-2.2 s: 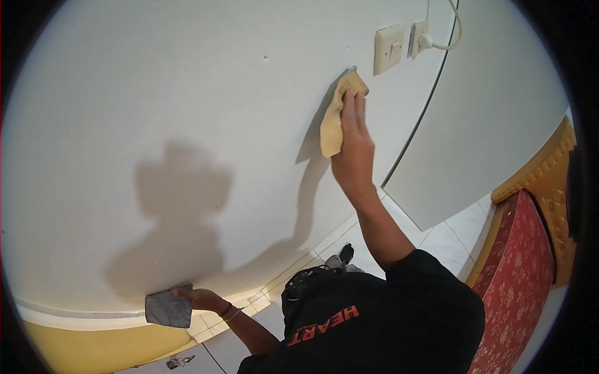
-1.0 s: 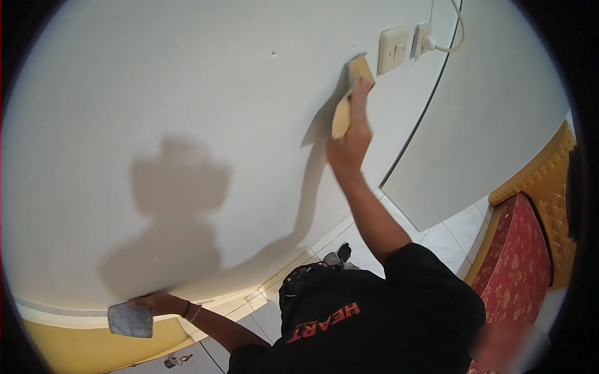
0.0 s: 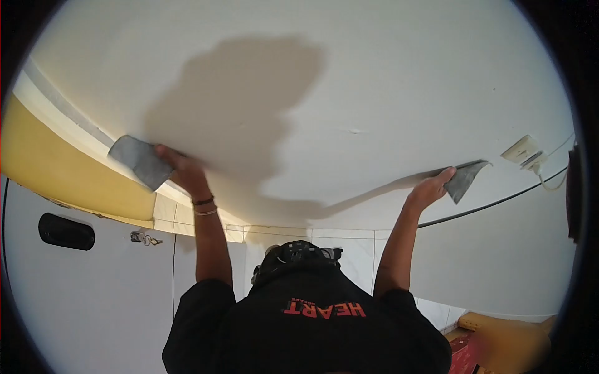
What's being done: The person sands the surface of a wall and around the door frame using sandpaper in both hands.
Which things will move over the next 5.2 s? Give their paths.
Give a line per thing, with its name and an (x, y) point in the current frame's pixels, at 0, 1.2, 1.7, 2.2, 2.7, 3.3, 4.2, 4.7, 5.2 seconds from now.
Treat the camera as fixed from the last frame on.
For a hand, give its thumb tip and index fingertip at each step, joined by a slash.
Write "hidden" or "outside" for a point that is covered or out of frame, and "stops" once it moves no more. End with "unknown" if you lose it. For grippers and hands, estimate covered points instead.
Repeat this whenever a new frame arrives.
tan and gray sandpaper sheet: (140, 162) (145, 165) (130, 168) (153, 162) (141, 162) (179, 163) (170, 169) (188, 167) (370, 147)
creased tan and gray sandpaper sheet: (464, 179) (457, 167) (466, 169) (458, 163) (445, 156) (447, 169) (438, 174) (493, 188) (511, 177)
left hand: (169, 147)/(167, 142) (156, 150)/(162, 145) (150, 151)/(162, 139) (171, 147)/(166, 143) (161, 151)/(164, 139) (185, 152)/(175, 152) (201, 156)/(184, 152) (223, 152)/(218, 144) (403, 141)/(352, 128)
right hand: (444, 167)/(445, 164) (444, 157)/(455, 159) (444, 157)/(453, 158) (435, 152)/(447, 155) (423, 149)/(450, 147) (432, 163)/(444, 168) (430, 173)/(443, 167) (487, 180)/(490, 177) (503, 174)/(513, 172)

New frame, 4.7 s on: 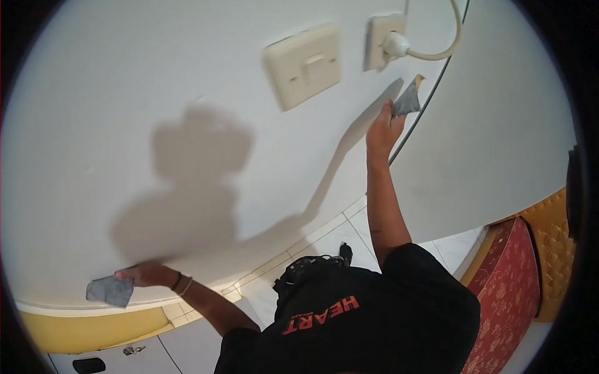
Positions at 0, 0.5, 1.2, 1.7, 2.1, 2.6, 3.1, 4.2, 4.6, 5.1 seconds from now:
tan and gray sandpaper sheet: (110, 291) (172, 206) (247, 140) (233, 177) (237, 188) (229, 174) (192, 222) (188, 246) stops
creased tan and gray sandpaper sheet: (408, 98) (422, 71) (425, 72) (402, 87) (411, 83) (394, 85) (376, 98) (332, 116) (360, 105) (322, 117)
left hand: (120, 267)/(123, 257) (204, 168)/(180, 184) (265, 129)/(238, 140) (251, 162)/(226, 166) (257, 164)/(232, 167) (244, 160)/(215, 175) (211, 201)/(200, 202) (202, 224)/(193, 223) (206, 225)/(194, 225) (205, 227)/(190, 228)
right hand: (394, 97)/(397, 91) (410, 76)/(421, 64) (413, 73)/(419, 69) (394, 92)/(406, 73) (400, 87)/(408, 70) (384, 97)/(390, 79) (363, 110)/(369, 91) (337, 138)/(333, 101) (349, 130)/(349, 97) (332, 139)/(329, 101)

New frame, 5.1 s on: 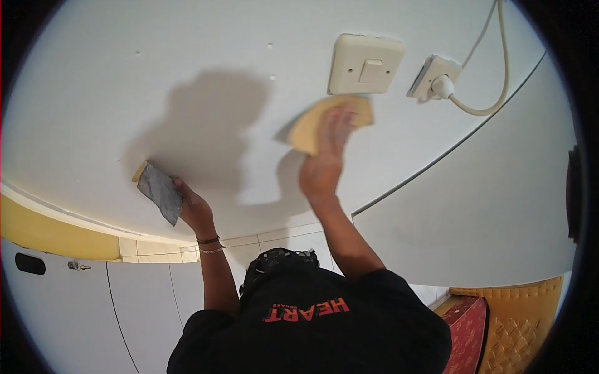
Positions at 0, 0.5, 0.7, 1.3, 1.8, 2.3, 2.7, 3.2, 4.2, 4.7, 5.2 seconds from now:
tan and gray sandpaper sheet: (159, 191) (144, 135) (138, 122) (145, 137) (147, 145) (146, 148) (147, 152) (149, 154) (146, 156) stops
creased tan and gray sandpaper sheet: (328, 122) (321, 124) (354, 116) (356, 124) (346, 118) (325, 127) (351, 116) (370, 111) (380, 123) (377, 123) (399, 110)
left hand: (178, 180)/(167, 175) (167, 138)/(126, 133) (175, 126)/(132, 117) (176, 132)/(130, 129) (174, 142)/(133, 142) (175, 143)/(134, 147) (176, 143)/(135, 150) (175, 149)/(137, 149) (172, 153)/(145, 149) (172, 150)/(154, 141) (176, 150)/(155, 142)
right hand: (328, 147)/(339, 109) (329, 149)/(337, 107) (341, 143)/(362, 105) (328, 151)/(348, 113) (338, 147)/(354, 108) (328, 153)/(330, 113) (342, 144)/(353, 105) (359, 123)/(384, 104) (372, 121)/(392, 99) (364, 124)/(385, 100) (384, 117)/(402, 92)

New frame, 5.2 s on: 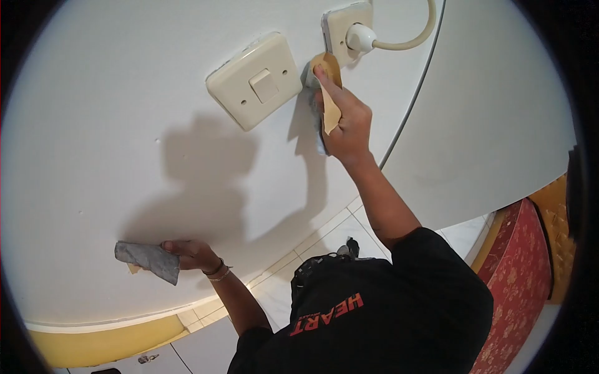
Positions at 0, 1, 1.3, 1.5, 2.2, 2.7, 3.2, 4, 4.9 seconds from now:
tan and gray sandpaper sheet: (148, 260) (150, 257) (151, 257) (151, 258) (152, 257) (152, 256) (153, 251) (131, 173) (166, 149)
creased tan and gray sandpaper sheet: (326, 96) (319, 127) (323, 122) (330, 105) (344, 97) (301, 146) (327, 124) (345, 133) (354, 125)
left hand: (165, 243)/(148, 243) (167, 243)/(144, 254) (168, 242)/(146, 251) (169, 242)/(146, 254) (170, 241)/(146, 253) (168, 242)/(144, 255) (170, 246)/(144, 259) (166, 172)/(131, 148) (182, 147)/(155, 114)
right hand: (317, 112)/(317, 78) (317, 127)/(310, 102) (323, 124)/(317, 95) (330, 115)/(325, 83) (348, 94)/(344, 84) (309, 132)/(310, 132) (319, 139)/(316, 114) (343, 133)/(342, 116) (358, 123)/(370, 103)

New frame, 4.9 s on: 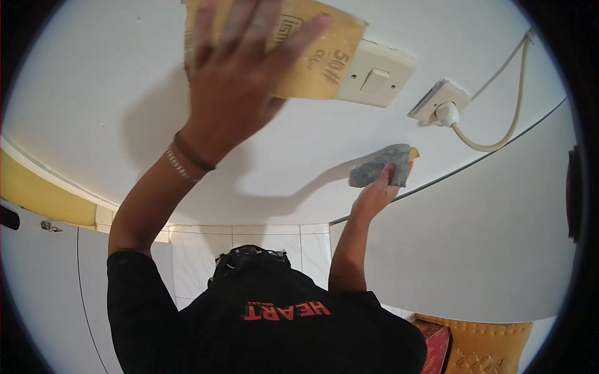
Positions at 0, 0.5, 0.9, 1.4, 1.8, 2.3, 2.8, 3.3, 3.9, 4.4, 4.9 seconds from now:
tan and gray sandpaper sheet: (276, 45) (235, 73) (253, 126) (205, 69) (208, 75) (209, 99) (210, 103) (207, 104) (204, 105) (207, 103) (209, 106)
creased tan and gray sandpaper sheet: (384, 165) (377, 166) (396, 165) (348, 134) (335, 135) (361, 150) (392, 146) (371, 133) (373, 156) (417, 141) (385, 130)
left hand: (285, 57)/(306, 14) (251, 88)/(276, 61) (252, 128)/(279, 108) (231, 79)/(221, 46) (231, 85)/(212, 51) (223, 101)/(214, 75) (226, 107)/(215, 83) unknown
right hand: (389, 166)/(407, 160) (384, 166)/(398, 160) (406, 165)/(423, 164) (328, 143)/(358, 126) (318, 149)/(342, 125) (333, 154)/(355, 140) (356, 146)/(365, 139) (342, 141)/(357, 128) (354, 157)/(369, 146) (390, 141)/(400, 136) (362, 137)/(382, 124)

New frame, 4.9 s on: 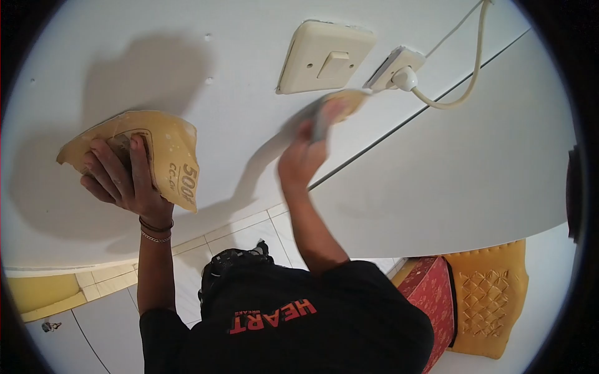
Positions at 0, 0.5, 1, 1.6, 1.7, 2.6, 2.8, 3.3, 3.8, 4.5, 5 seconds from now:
tan and gray sandpaper sheet: (140, 152) (143, 152) (146, 156) (143, 185) (145, 188) (88, 225) (90, 224) (87, 221) (84, 221) (94, 224) (84, 260)
creased tan and gray sandpaper sheet: (338, 110) (308, 133) (333, 138) (293, 129) (280, 156) (277, 147) (221, 169) (204, 167) (226, 121) (217, 178) (307, 192)
left hand: (168, 152)/(134, 131) (174, 155)/(138, 131) (174, 161)/(142, 137) (156, 189)/(136, 168) (150, 196)/(128, 174) (108, 222)/(74, 214) (111, 222)/(76, 215) (105, 217)/(71, 216) (104, 225)/(72, 215) (109, 231)/(86, 221) (98, 254)/(100, 245)
right hand: (315, 124)/(333, 104) (299, 146)/(313, 123) (316, 141)/(328, 126) (274, 154)/(296, 123) (267, 174)/(281, 145) (246, 164)/(269, 144) (216, 187)/(230, 157) (189, 190)/(189, 156) (209, 147)/(209, 116) (215, 192)/(214, 170) (313, 187)/(305, 184)

